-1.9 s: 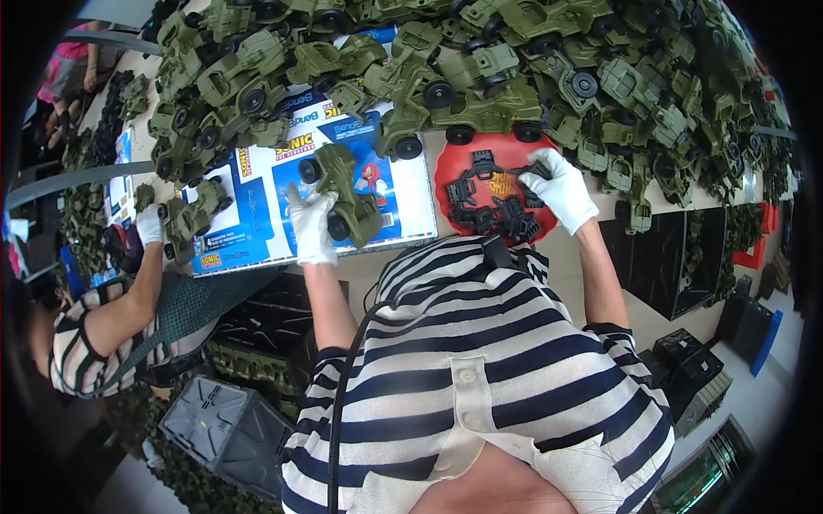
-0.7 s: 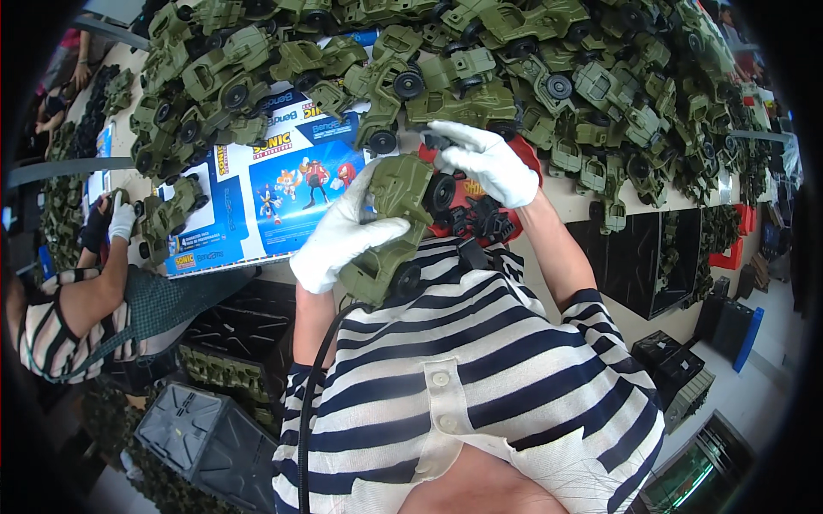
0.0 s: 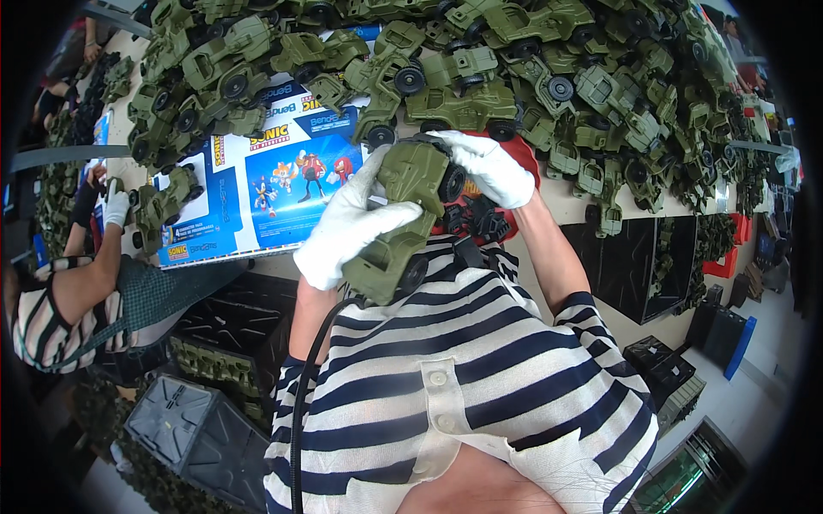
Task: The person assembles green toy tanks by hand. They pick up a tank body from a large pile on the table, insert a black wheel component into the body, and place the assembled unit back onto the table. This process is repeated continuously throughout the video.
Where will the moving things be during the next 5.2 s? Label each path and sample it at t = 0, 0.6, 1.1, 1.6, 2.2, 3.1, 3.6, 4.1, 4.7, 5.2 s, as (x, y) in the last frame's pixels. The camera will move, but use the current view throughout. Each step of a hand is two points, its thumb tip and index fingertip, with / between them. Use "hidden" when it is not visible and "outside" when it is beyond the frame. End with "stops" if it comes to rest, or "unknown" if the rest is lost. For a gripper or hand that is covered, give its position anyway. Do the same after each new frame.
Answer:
green toy jeep: (400, 221) (423, 223) (476, 148) hidden hidden hidden hidden hidden hidden hidden
green toy jeep: (377, 117) (377, 117) (377, 117) (378, 93) (343, 191) (385, 222) (398, 223) (411, 206) (423, 222) (673, 16)
green toy jeep: hidden hidden hidden hidden hidden hidden (250, 180) (250, 180) (250, 180) (255, 163)
black plastic part: hidden hidden hidden hidden hidden (418, 154) (429, 144) (424, 133) (426, 154) hidden
left hand: (416, 210)/(388, 151) (431, 198)/(403, 139) (374, 104)/(370, 98) (386, 126)/(355, 103) (360, 197)/(317, 165) (411, 220)/(404, 173) (423, 205)/(414, 166) (439, 196)/(400, 142) (431, 183)/(409, 141) (258, 165)/(224, 160)
right hand: (456, 143)/(428, 135) (422, 176)/(420, 145) (498, 75)/(488, 64) unknown

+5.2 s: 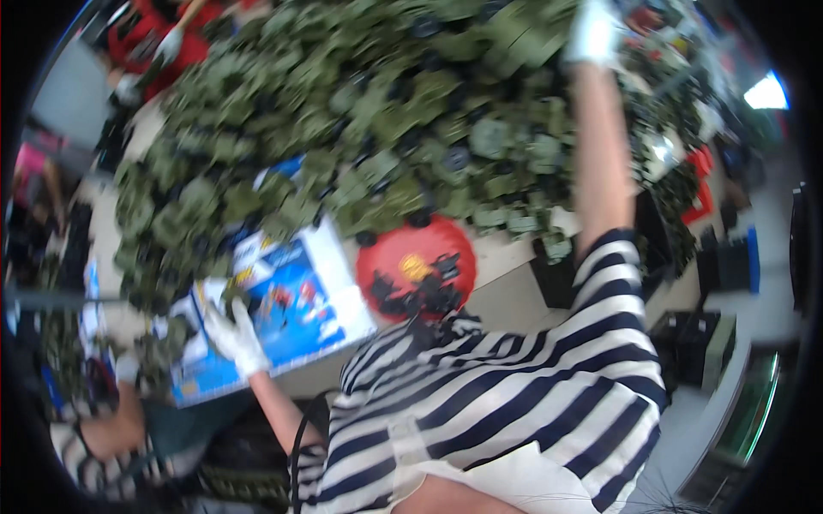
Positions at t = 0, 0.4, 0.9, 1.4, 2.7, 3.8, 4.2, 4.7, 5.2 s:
green toy jeep: (234, 302) (255, 308) (304, 310) (311, 311) (344, 318) (365, 323) (382, 289) hidden hidden
green toy jeep: hidden hidden (276, 229) (276, 229) (276, 229) (276, 229) (276, 229) (271, 207) (294, 285)
black plastic part: hidden hidden hidden (437, 259) (373, 243) (350, 261) hidden hidden hidden
left hand: (237, 303)/(209, 302) (277, 315)/(245, 312) (314, 302)/(296, 285) (322, 303)/(306, 286) (360, 312)/(353, 284) (353, 296)/(339, 256) (334, 257)/(320, 232) (255, 179)/(231, 190) (296, 317)/(288, 311)
right hand: (576, 3)/(565, 4) (568, 42)/(574, 32) (426, 285)/(428, 267) (439, 257)/(436, 243) (382, 244)/(363, 230) (360, 295)/(353, 249) (382, 235)/(378, 220) outside/(607, 0) (423, 273)/(429, 245)

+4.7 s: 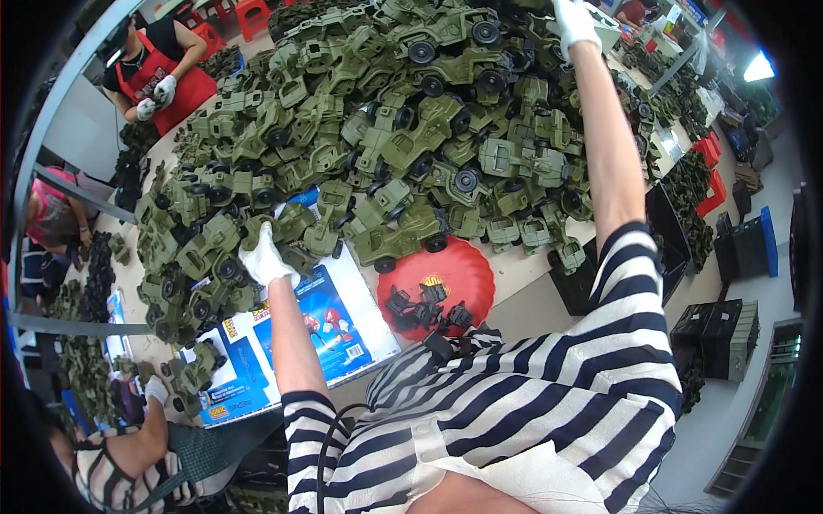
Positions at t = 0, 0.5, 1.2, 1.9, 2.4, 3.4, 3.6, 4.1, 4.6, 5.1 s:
green toy jeep: (285, 247) (316, 319) (330, 335) (374, 355) (374, 351) (392, 332) (477, 151) hidden hidden hidden
green toy jeep: hidden (274, 267) (274, 267) (274, 267) (274, 267) (274, 267) (274, 267) (274, 267) (270, 267) (304, 311)
black plastic part: hidden hidden (399, 296) (372, 282) (374, 282) (375, 279) hidden hidden hidden hidden
left hand: (266, 222)/(245, 234) (321, 348)/(313, 343) (343, 327)/(323, 304) (382, 347)/(367, 305) (380, 338)/(367, 301) (366, 300)/(362, 271) (307, 298)/(314, 274) (333, 302)/(337, 296) (284, 261)/(272, 286) (307, 320)/(305, 305)
right hand: outside (438, 294)/(440, 266) (401, 308)/(393, 289) (389, 277)/(373, 276) (393, 280)/(374, 275) (384, 293)/(380, 271) (512, 89)/(495, 82) outside unknown

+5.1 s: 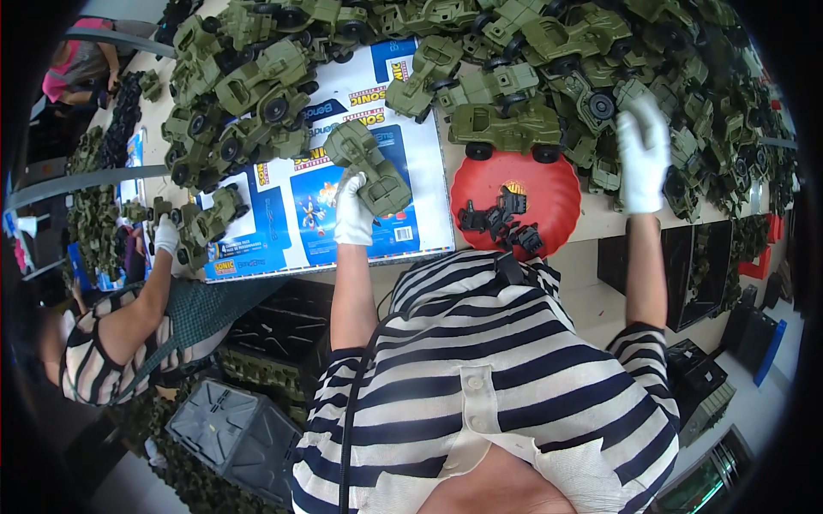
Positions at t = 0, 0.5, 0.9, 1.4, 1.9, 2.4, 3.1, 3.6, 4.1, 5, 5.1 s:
green toy jeep: (368, 167) outside hidden hidden hidden hidden hidden hidden hidden hidden hidden
green toy jeep: (423, 77) (423, 77) (430, 70) (402, 158) (431, 97) (431, 97) (431, 97) (431, 97) (431, 97) (398, 71) (386, 74)
green toy jeep: hidden hidden hidden (279, 227) (416, 198) (398, 232) (449, 255) (452, 252) (483, 241) (665, 169) (736, 144)
black plastic part: hidden hidden hidden (519, 201) (514, 196) (521, 186) (492, 185) (486, 177) (489, 161) hidden hidden
left hand: (362, 177)/(365, 159) (196, 9)/outside (436, 109)/(400, 76) (411, 178)/(390, 188) (429, 231)/(423, 168) (425, 228)/(413, 180) (478, 226)/(475, 196) (486, 223)/(481, 193) (490, 223)/(468, 148) (385, 102)/(355, 70) (372, 111)/(349, 77)
right hand: (620, 117)/(629, 101) (519, 177)/(518, 165) (527, 209)/(530, 199) (530, 212)/(532, 204) (522, 202)/(525, 186) (509, 193)/(510, 177) (505, 203)/(484, 176) (505, 197)/(485, 170) (514, 153)/(476, 156) (686, 142)/(677, 124) (753, 143)/(736, 124)

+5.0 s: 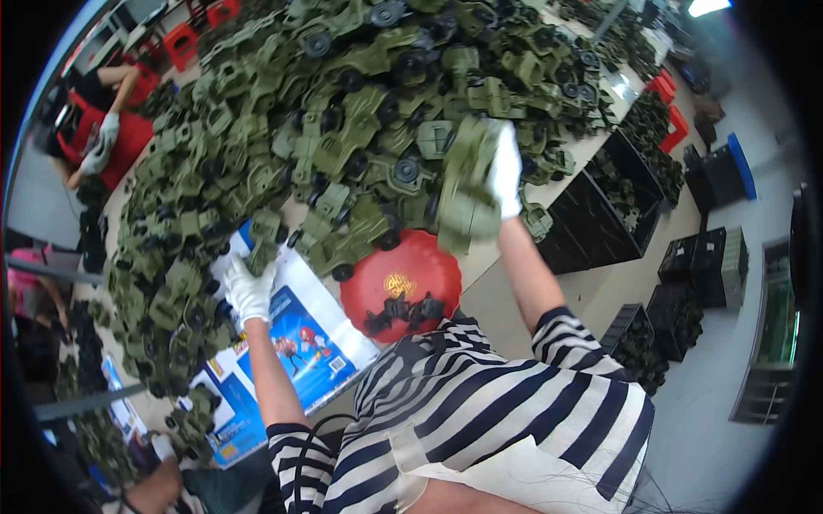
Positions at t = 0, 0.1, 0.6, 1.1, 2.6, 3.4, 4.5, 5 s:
green toy jeep: (264, 242) (259, 247) (266, 331) (291, 331) (341, 340) (342, 349) (361, 346) (366, 231)
green toy jeep: (471, 182) (510, 99) hidden hidden hidden hidden hidden hidden
black plastic part: hidden hidden hidden (385, 314) (360, 279) (356, 273) (341, 288) hidden
left hand: (269, 269)/(236, 255) (266, 280)/(236, 261) (238, 323)/(227, 321) (300, 316)/(276, 307) (361, 331)/(347, 294) (360, 332)/(355, 307) (338, 310)/(334, 287) (284, 309)/(294, 291)
right hand: (499, 131)/(486, 122) (555, 67)/(535, 67) (498, 78)/(521, 65) (390, 317)/(377, 298) (372, 294)/(348, 266) (371, 276)/(350, 269) (354, 311)/(342, 280) (363, 159)/(360, 142)

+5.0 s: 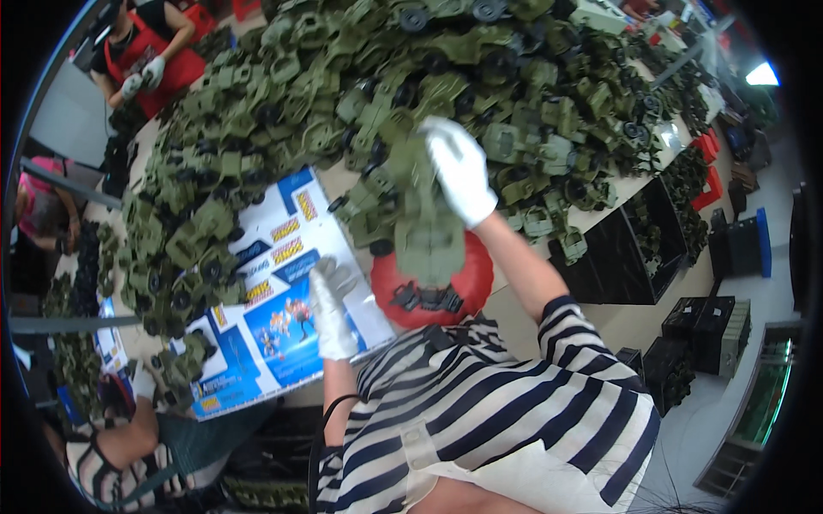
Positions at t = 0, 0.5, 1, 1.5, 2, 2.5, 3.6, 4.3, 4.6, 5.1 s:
green toy jeep: hidden hidden (211, 224) (312, 258) (320, 302) (371, 331) (400, 316) (530, 121) hidden hidden
green toy jeep: hidden hidden hidden hidden hidden hidden (262, 242) (262, 242) (270, 238) (290, 235)
black plastic part: hidden hidden hidden (451, 301) (448, 262) (403, 267) (375, 259) hidden hidden hidden
left hand: (311, 275)/(322, 258) (325, 269)/(328, 264) (225, 240)/(192, 213) (320, 271)/(303, 246) (335, 292)/(303, 270) (392, 330)/(368, 285) (380, 286)/(361, 249) (284, 248)/(268, 222) (285, 261)/(270, 231) (303, 239)/(279, 216)
right hand: (431, 140)/(430, 124) outside (438, 187)/(431, 169) (452, 290)/(451, 269) (448, 280)/(443, 253) (421, 286)/(392, 251) (393, 261)/(374, 246) (577, 62)/(566, 52) (576, 40)/(562, 31) (424, 298)/(422, 274)

